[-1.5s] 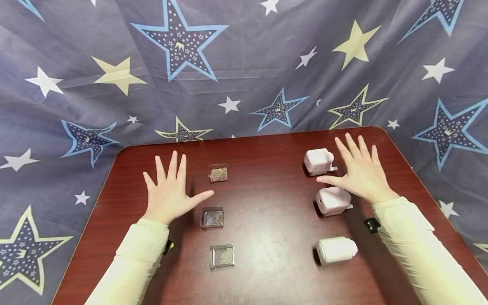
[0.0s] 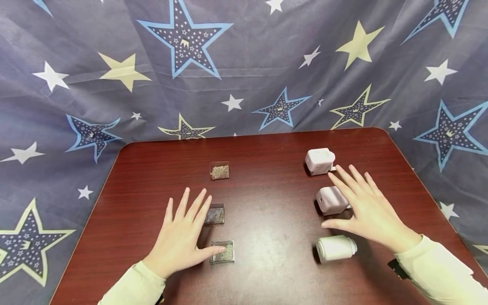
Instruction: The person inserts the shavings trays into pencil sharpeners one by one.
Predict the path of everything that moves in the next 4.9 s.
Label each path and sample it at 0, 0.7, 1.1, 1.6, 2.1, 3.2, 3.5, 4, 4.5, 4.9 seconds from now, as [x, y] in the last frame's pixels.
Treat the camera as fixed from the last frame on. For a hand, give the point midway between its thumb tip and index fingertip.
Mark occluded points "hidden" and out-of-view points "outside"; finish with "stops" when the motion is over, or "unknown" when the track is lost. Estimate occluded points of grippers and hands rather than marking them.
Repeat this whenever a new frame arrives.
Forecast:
clear shavings tray with greenish shavings: [223, 252] [223, 252] [223, 252] [223, 252] [227, 253] [240, 253] [244, 252] [251, 248] [259, 247] [264, 247]
left hand: [211, 221] [217, 242] [215, 249] [211, 251] [213, 252] [227, 252] [231, 250] [239, 245] [246, 244] [251, 244]
right hand: [319, 198] [316, 218] [312, 229] [312, 238] [313, 243] [316, 253] stops

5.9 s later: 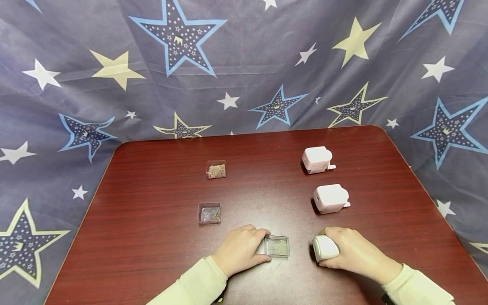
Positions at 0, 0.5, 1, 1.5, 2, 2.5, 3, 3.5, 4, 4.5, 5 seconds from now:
clear shavings tray with greenish shavings: [278, 247] [285, 247] [292, 249] [298, 249] [302, 250] [305, 249] [306, 249] [307, 249] [308, 249] stops
left hand: [263, 245] [271, 246] [278, 247] [284, 247] [289, 248] [294, 248] [294, 248] [295, 249] [298, 250] [300, 251] [305, 254]

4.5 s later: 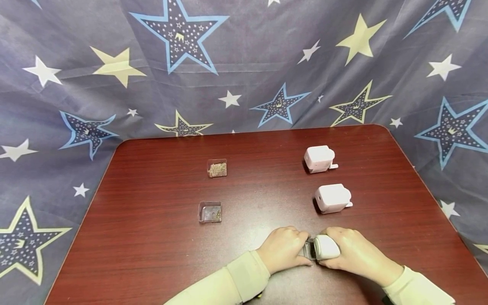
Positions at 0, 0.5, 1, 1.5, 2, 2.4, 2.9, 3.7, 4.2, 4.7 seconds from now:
left hand: [301, 251] [306, 254] [308, 252] [307, 248] [305, 241] [302, 233] [270, 216] [217, 208] [203, 208] [201, 209]
right hand: [315, 251] [313, 250] [313, 251] [314, 252] [309, 243] [306, 228] [311, 214] [320, 199] stops

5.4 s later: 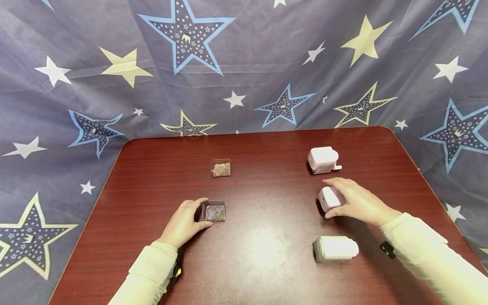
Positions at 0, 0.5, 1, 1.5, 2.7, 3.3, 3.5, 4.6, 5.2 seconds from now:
dark tinted clear shavings tray: [214, 211] [214, 211] [219, 211] [224, 210] [241, 208] [249, 208] [251, 207] [270, 207] [282, 208]
left hand: [204, 210] [205, 210] [208, 210] [214, 210] [230, 208] [238, 208] [241, 209] [257, 210] [267, 213]

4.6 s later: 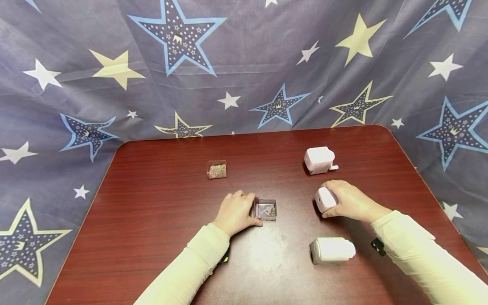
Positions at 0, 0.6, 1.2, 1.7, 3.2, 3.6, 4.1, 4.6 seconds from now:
dark tinted clear shavings tray: [265, 209] [277, 210] [285, 210] [293, 210] [309, 207] [312, 206] stops
left hand: [253, 212] [263, 214] [270, 215] [277, 215] [294, 210] [298, 211] [302, 209] [305, 205]

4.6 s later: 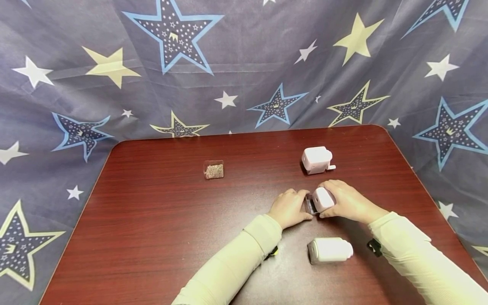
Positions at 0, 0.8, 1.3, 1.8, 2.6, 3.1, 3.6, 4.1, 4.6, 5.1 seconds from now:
left hand: [303, 205] [308, 204] [305, 200] [303, 190] [256, 170] [225, 163] [210, 166] [206, 169] stops
right hand: [312, 202] [312, 202] [311, 200] [303, 190] [297, 164] [302, 156] [299, 157] [301, 158] [304, 159] [304, 163]

